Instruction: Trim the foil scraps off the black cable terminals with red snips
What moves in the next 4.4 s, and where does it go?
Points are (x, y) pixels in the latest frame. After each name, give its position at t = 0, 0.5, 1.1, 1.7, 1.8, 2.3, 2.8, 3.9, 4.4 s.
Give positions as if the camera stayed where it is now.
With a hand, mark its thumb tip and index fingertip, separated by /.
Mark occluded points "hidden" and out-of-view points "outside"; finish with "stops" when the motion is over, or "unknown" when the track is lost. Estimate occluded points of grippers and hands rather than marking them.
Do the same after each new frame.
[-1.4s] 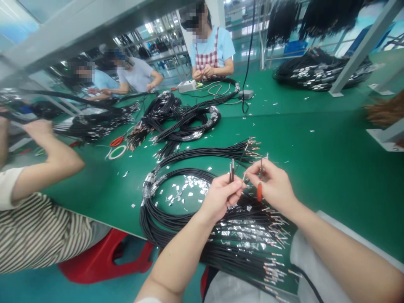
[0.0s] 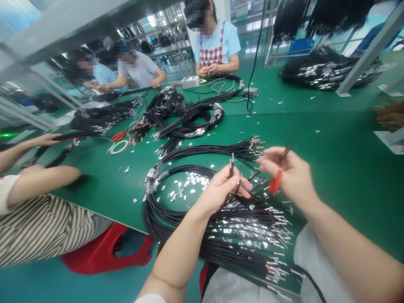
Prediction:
red-handled snips: (278, 175) (266, 206) (268, 196) (276, 175) (275, 178) (267, 179) (266, 181) (268, 187) (271, 193)
black cable ends with foil: (231, 171) (219, 166) (227, 168) (249, 181) (249, 181) (243, 177) (244, 178) (234, 174) (244, 183)
left hand: (241, 175)/(238, 180) (232, 170)/(227, 173) (236, 169)/(236, 174) (255, 183)/(251, 181) (255, 183)/(252, 186) (251, 180)/(243, 182) (249, 181)/(242, 182) (242, 176)/(230, 178) (253, 185)/(242, 187)
right hand: (261, 162)/(267, 156) (239, 200)/(244, 206) (246, 185)/(251, 193) (257, 170)/(264, 167) (256, 173)/(263, 170) (250, 173)/(260, 165) (253, 174)/(262, 172) (249, 181)/(254, 176) (251, 178)/(255, 179)

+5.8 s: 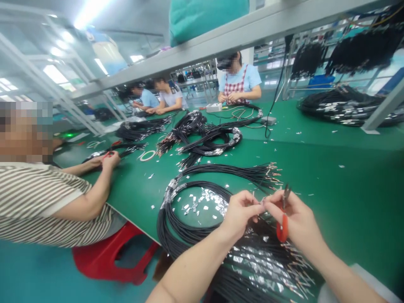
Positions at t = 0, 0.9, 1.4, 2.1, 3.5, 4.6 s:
red-handled snips: (283, 219) (277, 225) (276, 230) (275, 225) (286, 230) (295, 208)
black cable ends with foil: (260, 205) (260, 205) (252, 204) (255, 200) (243, 196) (273, 214)
left hand: (269, 210)/(256, 208) (265, 206)/(262, 207) (256, 195)/(256, 197) (263, 201)/(262, 208) (255, 195)/(253, 200) (273, 213)/(272, 221)
right hand: (265, 202)/(273, 204) (260, 207)/(263, 203) (256, 212)/(264, 199) (256, 211)/(265, 197) (265, 210)/(265, 229) (276, 203)/(281, 195)

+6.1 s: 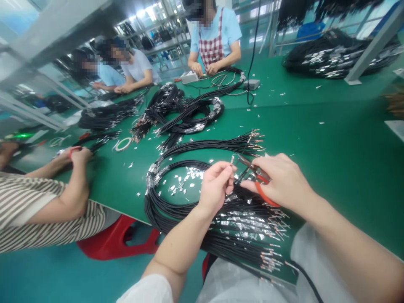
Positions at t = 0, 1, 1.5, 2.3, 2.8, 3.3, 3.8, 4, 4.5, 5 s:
red-handled snips: (261, 181) (276, 179) (273, 184) (269, 182) (255, 195) (254, 189) (277, 180) (267, 200) (268, 194) (269, 195)
black cable ends with foil: (231, 167) (243, 174) (248, 180) (248, 179) (237, 174) (237, 172) (227, 165) (228, 168) (231, 172) (232, 172)
left hand: (234, 167)/(234, 169) (241, 176)/(242, 178) (248, 184)/(248, 191) (247, 181)/(248, 185) (239, 178)/(237, 173) (235, 172)/(236, 176) (227, 163)/(225, 168) (227, 164)/(225, 171) (230, 168)/(229, 174) (231, 165)/(228, 173)
right hand: (243, 179)/(254, 173) (255, 167)/(255, 165) (250, 173)/(256, 170) (251, 168)/(254, 167) (231, 185)/(242, 178) (234, 178)/(245, 173) (248, 172)/(253, 170) (240, 192)/(256, 199) (242, 185)/(249, 201) (239, 189)/(254, 198)

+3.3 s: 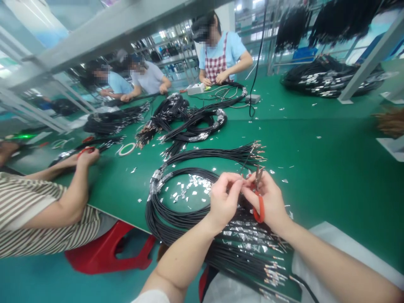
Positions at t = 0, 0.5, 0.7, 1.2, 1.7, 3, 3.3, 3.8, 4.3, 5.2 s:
red-handled snips: (258, 199) (281, 190) (272, 209) (273, 204) (274, 205) (292, 190) (275, 197) (272, 204) (288, 183) (352, 188)
white cloth sleeve with black trim: (328, 265) (328, 265) (328, 265) (328, 265) (328, 265) (328, 265) (328, 265) (328, 265) (328, 265) outside
black cable ends with foil: (242, 181) (233, 174) (234, 177) (238, 181) (238, 181) (227, 192) (233, 188) (220, 164) (232, 171) (232, 171)
left hand: (240, 181)/(241, 185) (233, 172)/(231, 177) (234, 173)/(231, 179) (237, 177)/(234, 183) (237, 174)/(234, 182) (227, 218)/(222, 196) (240, 209)/(229, 190) (221, 178)/(214, 174) (258, 220)/(249, 201) outside
right hand: (239, 187)/(250, 182) (254, 181)/(257, 180) (246, 201)/(261, 208) (248, 194)/(254, 210) (245, 197)/(259, 207) (278, 185)/(279, 178) (267, 192)/(267, 188) (270, 201)/(262, 198) (284, 182)/(281, 175) (334, 185)/(333, 175)

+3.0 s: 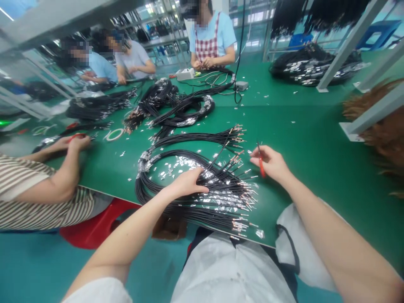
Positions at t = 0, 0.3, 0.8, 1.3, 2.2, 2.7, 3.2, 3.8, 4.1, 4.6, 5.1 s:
red-handled snips: (261, 164) (246, 170) (245, 177) (261, 161) (307, 161) (306, 158) (340, 166) (293, 147) (224, 187) (190, 206) (196, 193)
white cloth sleeve with black trim: (306, 244) (306, 244) (306, 244) (306, 244) (322, 258) (318, 249) (312, 204) (239, 195) (148, 144) (79, 177) (4, 213)
looped bundle of black cables: (193, 181) (193, 181) (193, 181) (193, 181) (193, 181) (193, 181) (193, 181) (193, 181) (193, 181) (195, 174) (198, 166)
black cable ends with foil: (208, 168) (213, 165) (203, 145) (213, 150) stops
left hand: (208, 190)/(205, 173) (219, 182)/(211, 167) (204, 157)/(198, 154) (233, 190)/(227, 176) (307, 258)/(309, 252) (301, 234)/(302, 233) (272, 181)/(277, 186) (205, 169)/(205, 171) (75, 136)/(63, 133) unknown
right hand: (250, 160)/(252, 155) (241, 166)/(241, 164) (244, 175)/(237, 172) (258, 159)/(256, 153) (294, 159)/(295, 152) (296, 154)/(298, 147) (316, 156)/(321, 156) (239, 152)/(263, 131) unknown

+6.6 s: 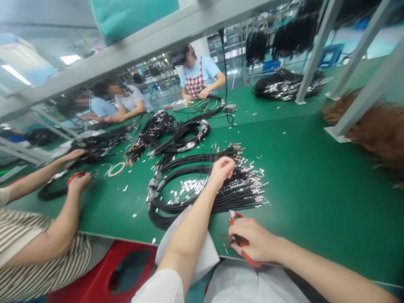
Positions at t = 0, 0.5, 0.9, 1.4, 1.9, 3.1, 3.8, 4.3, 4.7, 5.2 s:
red-handled snips: (239, 240) (283, 195) (275, 172) (274, 183) (272, 182) (261, 197) (269, 186) stops
black cable with foil tip: hidden hidden (250, 172) (256, 177) (255, 177) (249, 177) (252, 178) (253, 181) (251, 181) (250, 180)
left hand: (236, 162)/(235, 164) (245, 176)/(241, 165) (250, 178)/(245, 182) (252, 181)/(254, 179) (254, 183)/(253, 186) (251, 179)/(245, 178) (254, 181)/(249, 182) (257, 184)/(253, 187) (252, 182)/(249, 184) (252, 183)/(247, 183)
right hand: (235, 240)/(234, 244) (264, 184)/(266, 183) (261, 164)/(266, 160) (266, 174)/(266, 170) (258, 173)/(260, 172) (249, 184)/(257, 187) (254, 175)/(257, 174) stops

